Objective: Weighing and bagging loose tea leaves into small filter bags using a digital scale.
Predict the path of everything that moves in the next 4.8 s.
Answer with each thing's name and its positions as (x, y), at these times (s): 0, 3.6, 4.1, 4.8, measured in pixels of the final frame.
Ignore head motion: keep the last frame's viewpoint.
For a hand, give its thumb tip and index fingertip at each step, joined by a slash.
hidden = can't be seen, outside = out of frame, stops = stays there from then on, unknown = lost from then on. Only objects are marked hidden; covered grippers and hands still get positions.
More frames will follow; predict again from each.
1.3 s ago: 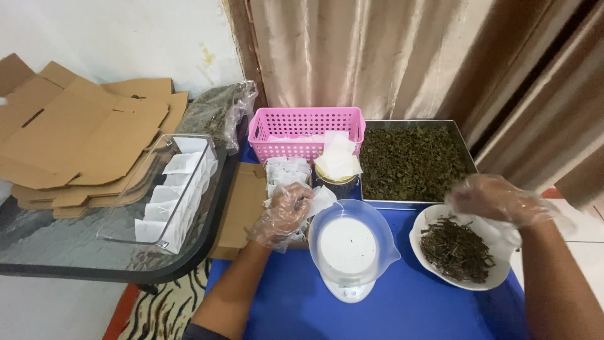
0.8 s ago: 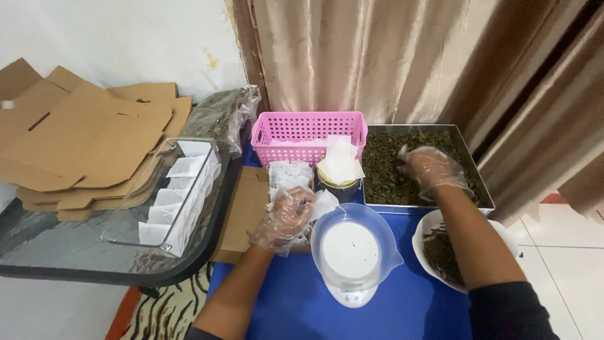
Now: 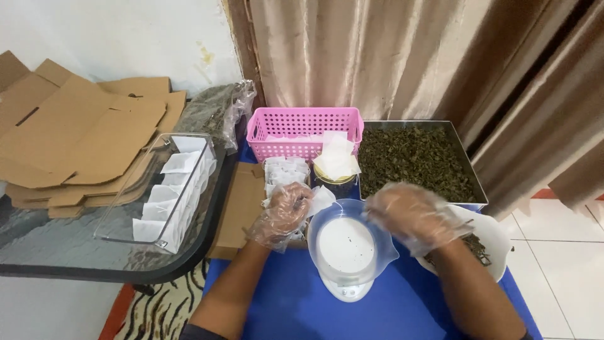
small white filter bag: (321, 199) (331, 207) (329, 212) (325, 213)
right hand: (374, 193)/(377, 194) (369, 234)/(360, 222) (350, 212)/(351, 217) (341, 217)/(336, 213)

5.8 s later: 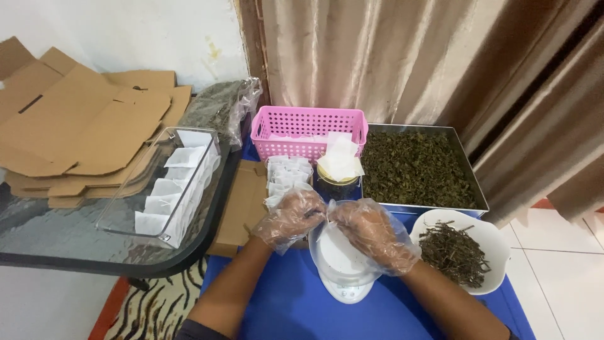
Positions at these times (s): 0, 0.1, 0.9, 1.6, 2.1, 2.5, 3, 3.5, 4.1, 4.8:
right hand: (329, 226)/(324, 222) (331, 227)/(326, 223) (332, 232)/(327, 228) (329, 230)/(324, 225) (332, 235)/(326, 230) (338, 230)/(333, 225) (335, 228)/(330, 222) (331, 225)/(326, 220) (342, 231)/(335, 226) (339, 229)/(328, 219)

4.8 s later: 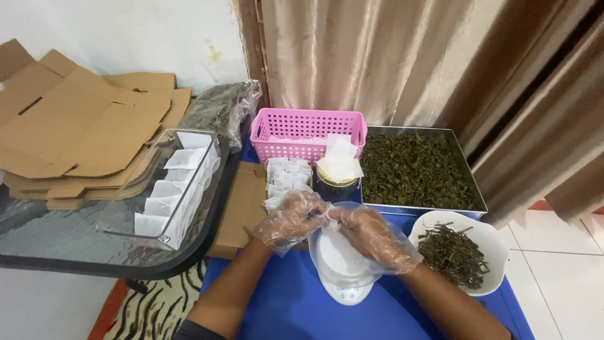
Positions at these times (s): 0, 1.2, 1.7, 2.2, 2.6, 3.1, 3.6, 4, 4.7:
right hand: (338, 230)/(328, 220) (412, 165)/(414, 168) (387, 178)/(384, 173) (366, 241)/(338, 211) (346, 213)/(340, 207) (343, 209)/(339, 204) (365, 190)/(364, 186) (391, 171)/(390, 171) (413, 169)/(411, 170)

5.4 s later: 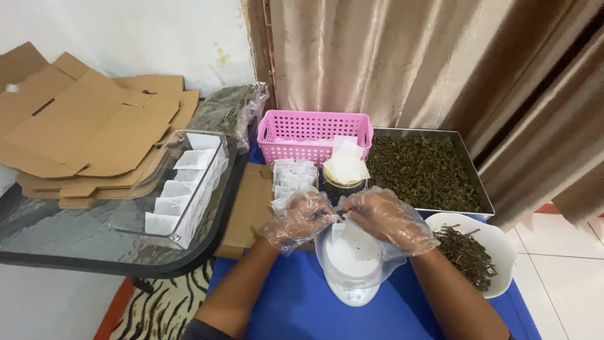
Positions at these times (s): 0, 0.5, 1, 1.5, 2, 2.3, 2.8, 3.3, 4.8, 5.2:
right hand: (351, 215)/(343, 212) (361, 213)/(352, 210) (472, 222)/(474, 218) (441, 175)/(449, 193) (416, 182)/(415, 179) (418, 173)/(419, 169) (455, 228)/(456, 221) (455, 201)/(447, 204) (409, 170)/(416, 176) (409, 176)/(410, 177)

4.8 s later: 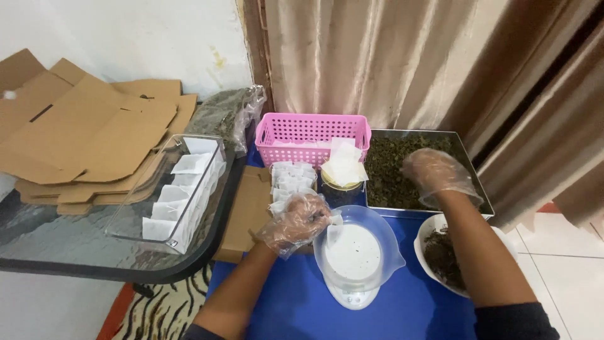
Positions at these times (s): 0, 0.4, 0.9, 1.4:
right hand: (406, 172)/(413, 177) (406, 178)/(408, 178) (385, 178)/(381, 178) (341, 215)/(338, 218)

